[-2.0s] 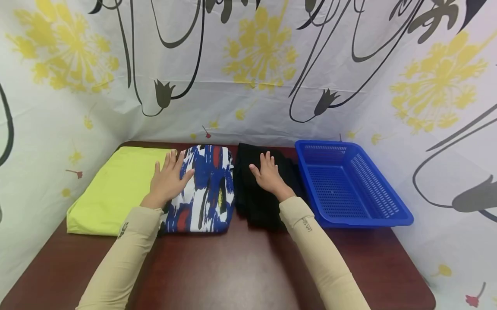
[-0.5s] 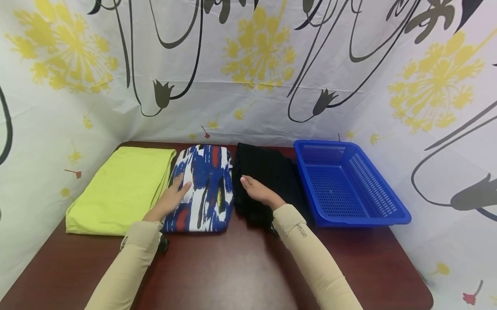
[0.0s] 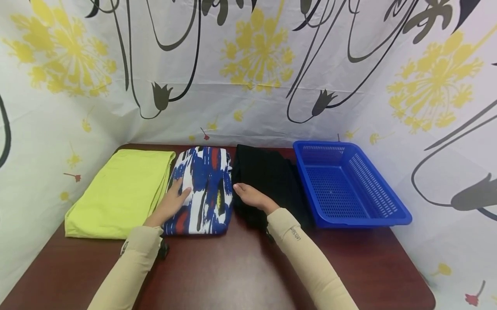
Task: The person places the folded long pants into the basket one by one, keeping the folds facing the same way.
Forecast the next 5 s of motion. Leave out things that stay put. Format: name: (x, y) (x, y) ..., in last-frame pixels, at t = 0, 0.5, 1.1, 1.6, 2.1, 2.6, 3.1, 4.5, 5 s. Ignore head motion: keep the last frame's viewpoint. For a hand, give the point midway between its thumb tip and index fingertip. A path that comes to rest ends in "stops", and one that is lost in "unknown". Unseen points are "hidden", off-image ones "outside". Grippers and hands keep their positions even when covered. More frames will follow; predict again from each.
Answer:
right hand: (239, 185) (236, 191) (236, 192) (237, 192) (237, 192) (236, 193) (235, 201) (234, 204) (235, 194)

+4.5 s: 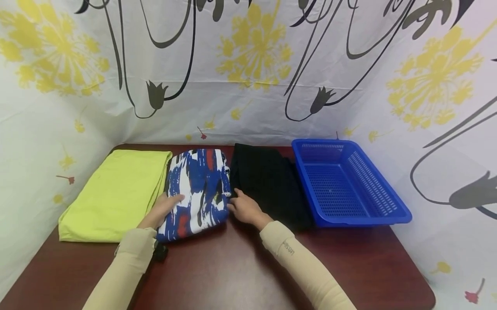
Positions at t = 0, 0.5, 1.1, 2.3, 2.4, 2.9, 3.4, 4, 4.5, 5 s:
folded blue, white and red patterned pants: (197, 192) (196, 194) (198, 194) (205, 194) (206, 195) (209, 193) (215, 187) (224, 184) (233, 181) (250, 177)
left hand: (178, 195) (182, 191) (180, 189) (196, 179) (196, 178) (198, 177) (205, 171) (210, 167) (215, 166) (229, 166)
right hand: (232, 205) (233, 194) (231, 206) (234, 188) (232, 188) (234, 184) (242, 182) (255, 178) (267, 174) (283, 166)

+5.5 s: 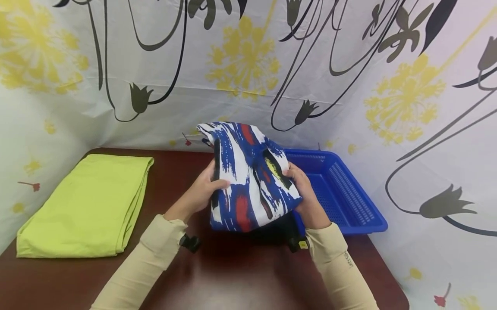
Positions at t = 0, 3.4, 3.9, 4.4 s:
folded blue, white and red patterned pants: (251, 178) (333, 180) (330, 184) (326, 187)
left hand: (232, 166) (315, 176) (314, 183) (310, 176)

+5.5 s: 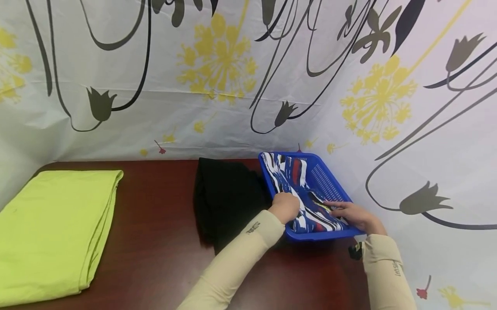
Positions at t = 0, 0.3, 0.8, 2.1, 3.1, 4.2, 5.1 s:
left hand: (297, 210) (297, 212) (300, 211) (294, 205) (268, 196) (224, 197) (222, 217)
right hand: (330, 208) (329, 210) (330, 209) (323, 190) (296, 185) (254, 206) (250, 219)

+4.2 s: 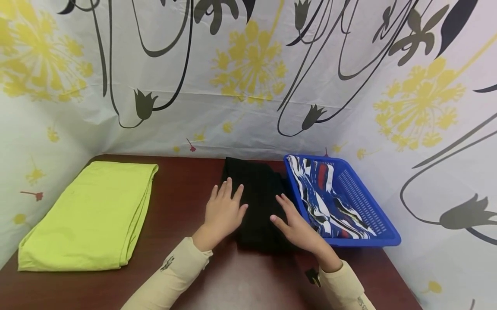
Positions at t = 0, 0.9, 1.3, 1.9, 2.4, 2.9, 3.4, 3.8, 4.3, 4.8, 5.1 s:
folded black pants: (258, 205) (258, 205) (258, 205) (258, 205) (258, 205) (256, 205) (257, 205) (258, 205) (256, 206) (252, 208) (246, 210)
left hand: (249, 195) (246, 214) (245, 218) (251, 220) (250, 217) (251, 215) (250, 216) (250, 212) (243, 209) (236, 209) (228, 208)
right hand: (278, 206) (274, 219) (277, 217) (276, 217) (276, 218) (276, 217) (276, 217) (276, 217) (282, 211) (285, 212) (280, 216)

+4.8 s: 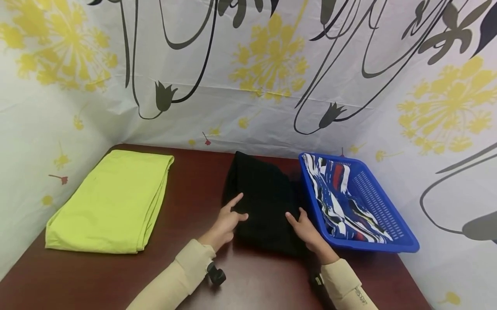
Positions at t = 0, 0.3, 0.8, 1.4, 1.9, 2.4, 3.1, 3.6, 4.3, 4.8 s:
folded black pants: (266, 205) (260, 206) (257, 206) (258, 208) (270, 204) (285, 193) (311, 187) (330, 184) (352, 188) (357, 189)
left hand: (250, 204) (243, 204) (238, 200) (238, 197) (250, 196) (267, 193) (295, 202) (319, 200) (342, 199) (348, 201)
right hand: (298, 210) (293, 214) (290, 208) (295, 202) (307, 196) (325, 183) (354, 173) (374, 173) (398, 175) (404, 182)

